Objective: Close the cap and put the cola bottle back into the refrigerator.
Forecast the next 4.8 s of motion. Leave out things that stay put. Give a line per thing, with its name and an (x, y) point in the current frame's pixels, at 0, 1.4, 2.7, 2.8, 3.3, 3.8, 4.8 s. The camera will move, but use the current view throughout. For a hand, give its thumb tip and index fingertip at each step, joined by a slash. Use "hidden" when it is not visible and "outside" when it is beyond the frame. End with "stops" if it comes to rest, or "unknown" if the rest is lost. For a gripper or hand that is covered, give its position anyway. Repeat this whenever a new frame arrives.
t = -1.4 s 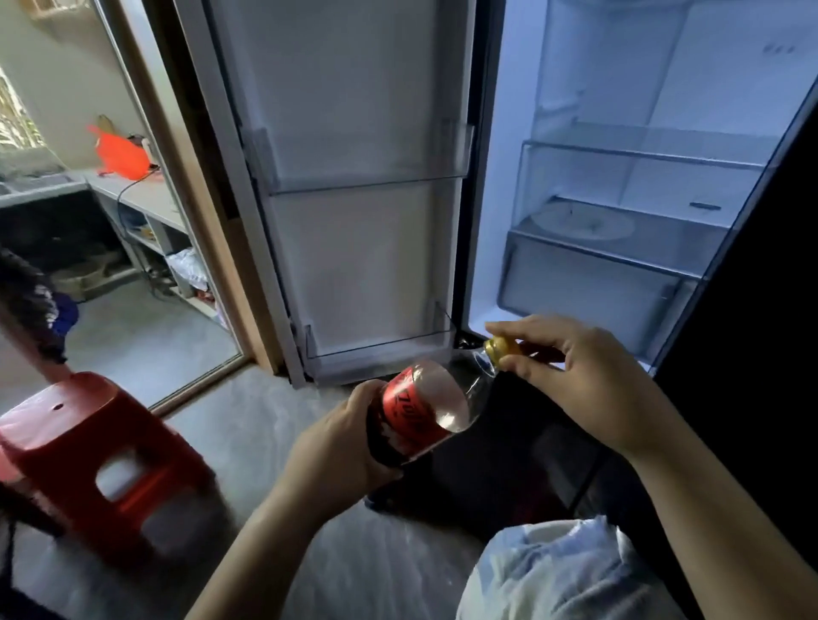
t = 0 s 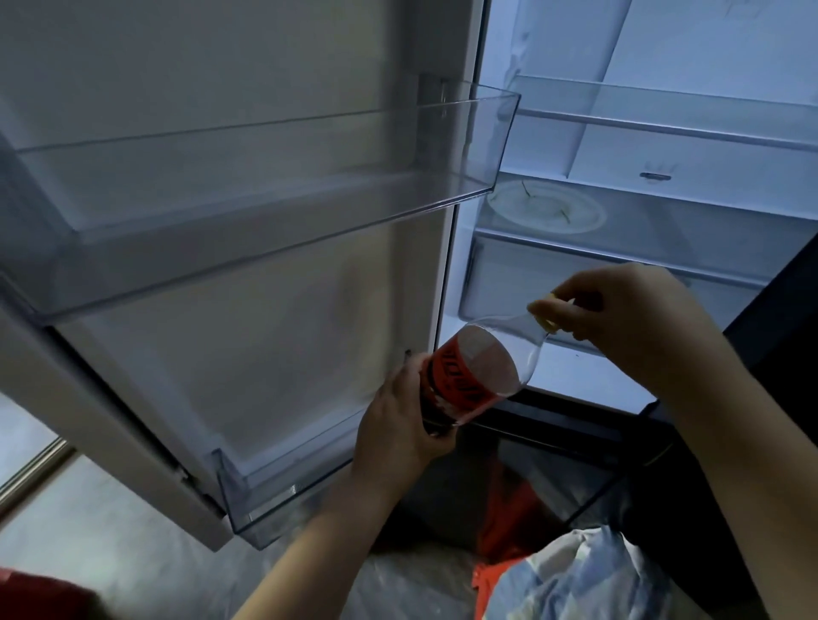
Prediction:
cola bottle with red label: (476, 368) (489, 355) (478, 354) (480, 360) (468, 353) (469, 358) (447, 335)
yellow bottle cap: (548, 316) (557, 302) hidden hidden hidden hidden (471, 250)
left hand: (458, 431)/(428, 353) (457, 426)/(432, 351) (448, 425)/(427, 357) (449, 428)/(428, 357) (446, 426)/(423, 355) (443, 429)/(418, 355) (363, 467)/(348, 410)
right hand: (530, 307)/(545, 316) (537, 273)/(567, 306) (523, 268)/(544, 292) (534, 263)/(557, 298) (502, 263)/(536, 300) (485, 275)/(519, 302) (412, 278)/(451, 265)

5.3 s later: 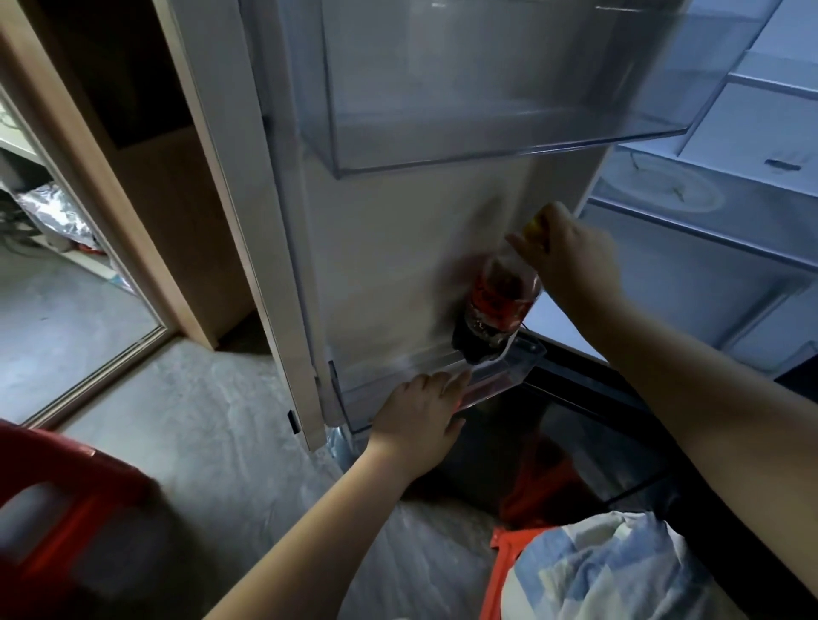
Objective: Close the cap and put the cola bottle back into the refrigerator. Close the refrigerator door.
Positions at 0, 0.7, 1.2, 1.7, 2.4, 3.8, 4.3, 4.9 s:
yellow bottle cap: (537, 230) (514, 233) (514, 233) (514, 233) hidden hidden hidden hidden
black refrigerator door with clear shelves: (409, 192) (407, 197) (415, 197) (521, 260) (815, 368) outside outside outside
left hand: (461, 413)/(464, 363) (456, 412)/(462, 364) (450, 428)/(460, 380) (484, 589)/(504, 506) outside/(626, 578) (733, 389)/outside (750, 367)/(816, 297) (779, 399)/(745, 312)
right hand: (512, 232)/(544, 232) (511, 330)/(509, 319) (504, 394)/(501, 360) (516, 479)/(510, 420) (714, 584)/(695, 524) outside outside outside/(816, 384)

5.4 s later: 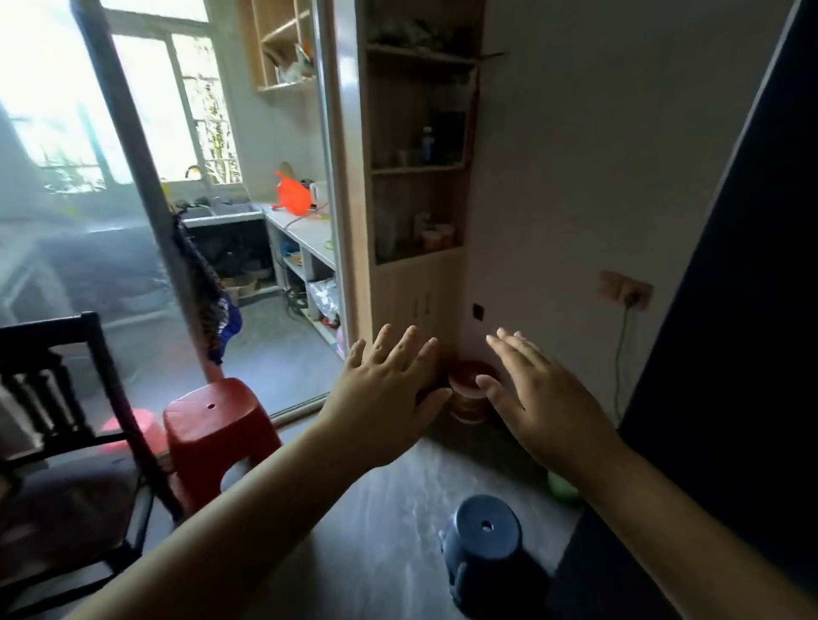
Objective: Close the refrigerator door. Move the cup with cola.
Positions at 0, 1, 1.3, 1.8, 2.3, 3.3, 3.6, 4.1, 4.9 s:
left hand: (446, 385)/(435, 330) outside outside outside outside outside outside outside outside
right hand: (478, 374)/(484, 326) outside outside outside outside outside outside outside outside

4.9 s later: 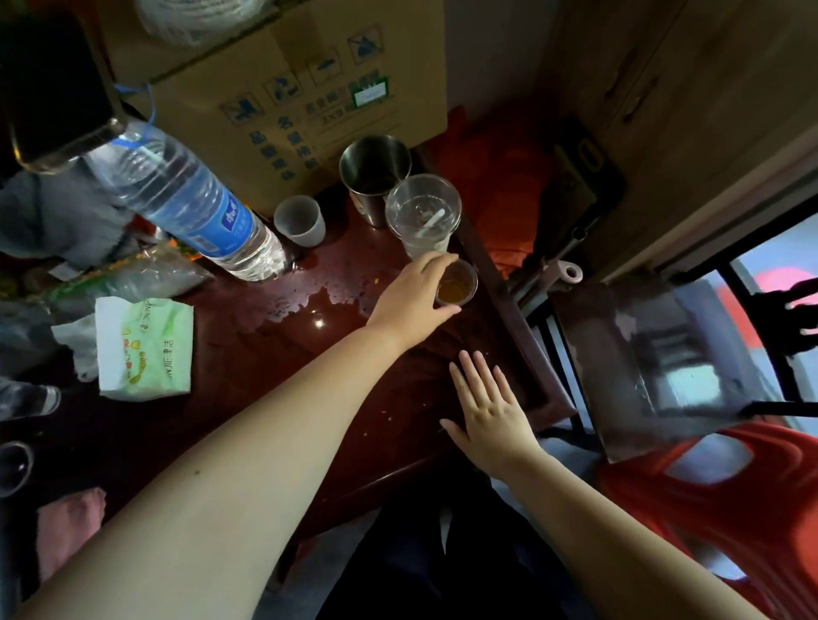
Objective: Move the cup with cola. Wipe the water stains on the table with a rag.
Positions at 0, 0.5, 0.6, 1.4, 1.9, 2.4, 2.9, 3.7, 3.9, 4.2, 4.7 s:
pink rag: (68, 531) (68, 531) (68, 531) (68, 531) (67, 542) (152, 516) (225, 474) (229, 387) (226, 372) (219, 368) (235, 370)
left hand: (458, 305)/(454, 252) (451, 326)/(433, 260) (425, 350)/(398, 288) (152, 571)/(99, 544) (104, 555)/(69, 514) (192, 526)/(153, 482) (245, 474)/(219, 436) (233, 375)/(195, 358) (225, 362)/(192, 340) (227, 358)/(211, 320) (244, 366)/(244, 328)
right hand: (442, 416)/(457, 361) (442, 416)/(458, 363) (442, 416)/(458, 362) (226, 577)/(209, 516) (208, 574)/(218, 511) (232, 559)/(237, 496) (391, 404)/(429, 370) (407, 403)/(432, 370) (400, 403)/(429, 370) (400, 403)/(429, 370) (408, 402)/(431, 369)

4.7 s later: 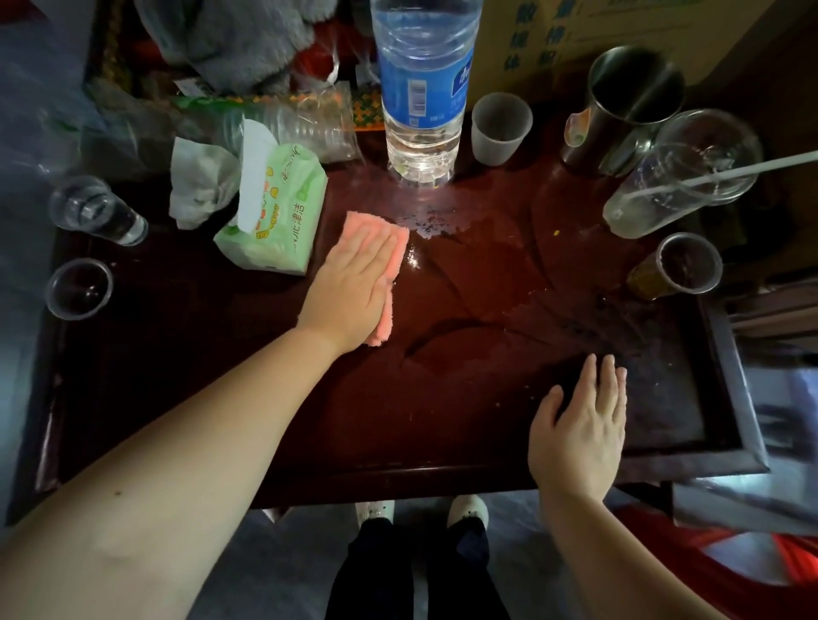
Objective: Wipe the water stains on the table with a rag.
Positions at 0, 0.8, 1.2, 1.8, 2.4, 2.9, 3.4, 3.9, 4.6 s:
pink rag: (367, 275) (385, 296) (393, 252) (405, 267) (397, 285) (408, 334) (409, 270) (426, 260) (421, 296)
left hand: (386, 274)/(393, 230) (405, 283)/(385, 237) (412, 244)/(406, 198) (422, 270)/(433, 231) (415, 282)/(415, 240) (424, 325)/(401, 283) (425, 257)/(409, 213) (446, 263)/(454, 231) (436, 295)/(437, 254)

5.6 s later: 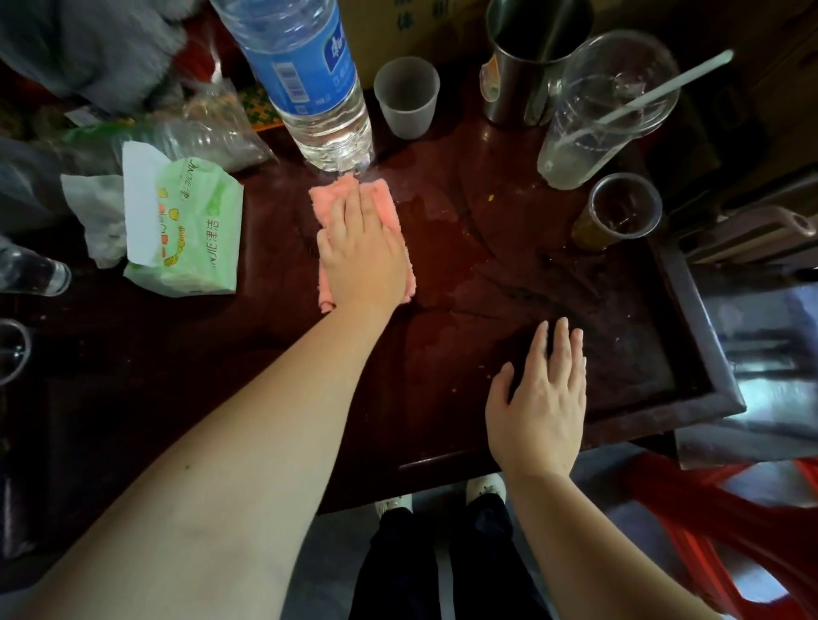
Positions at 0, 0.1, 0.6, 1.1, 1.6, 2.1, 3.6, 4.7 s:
pink rag: (362, 243) (365, 235) (385, 239) (389, 304) (394, 324) (375, 260) (437, 249) (390, 373)
left hand: (381, 230)/(360, 191) (390, 224)/(372, 181) (411, 245)/(419, 208) (419, 325)/(435, 281) (418, 331)/(412, 287) (390, 243)/(378, 207) (448, 257)/(481, 254) (431, 375)/(433, 344)

